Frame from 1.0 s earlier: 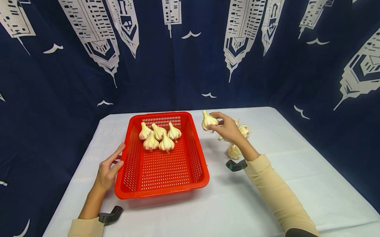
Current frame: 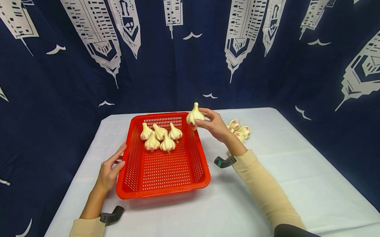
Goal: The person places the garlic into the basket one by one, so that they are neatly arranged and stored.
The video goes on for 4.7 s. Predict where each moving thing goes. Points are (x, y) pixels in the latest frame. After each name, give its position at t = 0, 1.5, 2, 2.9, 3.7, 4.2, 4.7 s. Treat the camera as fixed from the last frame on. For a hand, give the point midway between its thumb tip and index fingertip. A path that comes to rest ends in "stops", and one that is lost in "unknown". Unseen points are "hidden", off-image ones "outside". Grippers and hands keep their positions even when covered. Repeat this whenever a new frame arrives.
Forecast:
white garlic bulb: (195, 117) (173, 120) (175, 133) (177, 137) (178, 141) stops
right hand: (200, 116) (175, 119) (177, 131) (182, 136) (183, 141) (184, 140) (183, 137)

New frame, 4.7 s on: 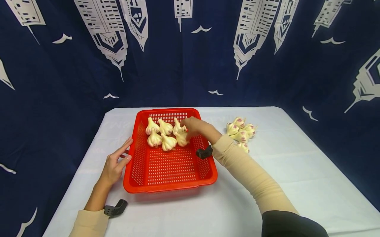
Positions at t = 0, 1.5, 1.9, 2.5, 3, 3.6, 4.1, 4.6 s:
right hand: (188, 134) (207, 122) (220, 124) (242, 133) (249, 140) (247, 144) (246, 146) (246, 149)

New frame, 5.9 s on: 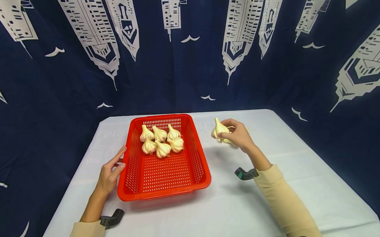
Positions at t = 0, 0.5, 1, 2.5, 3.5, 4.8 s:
white garlic bulb: (220, 131) (206, 131) (190, 131) (148, 133) (144, 156) (144, 157)
right hand: (223, 130) (210, 130) (195, 131) (153, 133) (149, 155) (149, 155)

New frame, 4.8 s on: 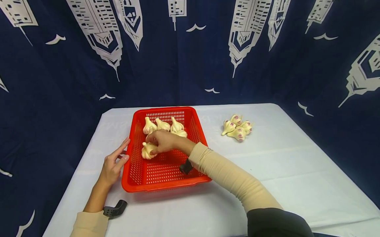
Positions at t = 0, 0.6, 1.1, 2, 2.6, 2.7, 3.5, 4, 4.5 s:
white garlic bulb: (239, 134) (239, 134) (239, 134) (239, 134) (239, 134) (239, 134) (239, 134) (240, 132) (245, 127)
right hand: (153, 149) (153, 137) (166, 120) (211, 115) (234, 120) (236, 121) (240, 132) (243, 133) (245, 127)

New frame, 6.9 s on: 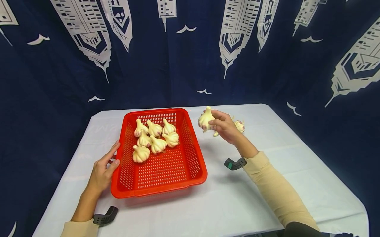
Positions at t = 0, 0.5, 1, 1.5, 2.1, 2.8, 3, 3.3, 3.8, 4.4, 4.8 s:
white garlic bulb: (206, 120) (190, 120) (169, 124) (155, 125) (151, 144) (154, 157) (156, 158) (157, 159) (158, 159) (161, 157) (164, 156)
right hand: (211, 117) (194, 117) (174, 122) (160, 123) (156, 143) (160, 156) (161, 157) (163, 158) (167, 158) (161, 150) (163, 145)

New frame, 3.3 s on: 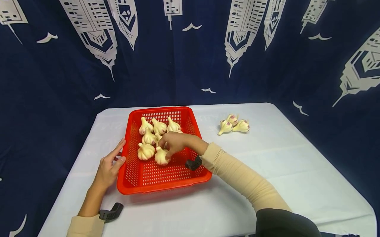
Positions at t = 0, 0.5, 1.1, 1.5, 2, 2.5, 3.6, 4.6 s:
right hand: (168, 156) (171, 156) (166, 148) (168, 143) (173, 133) (191, 118) (228, 122) (231, 127)

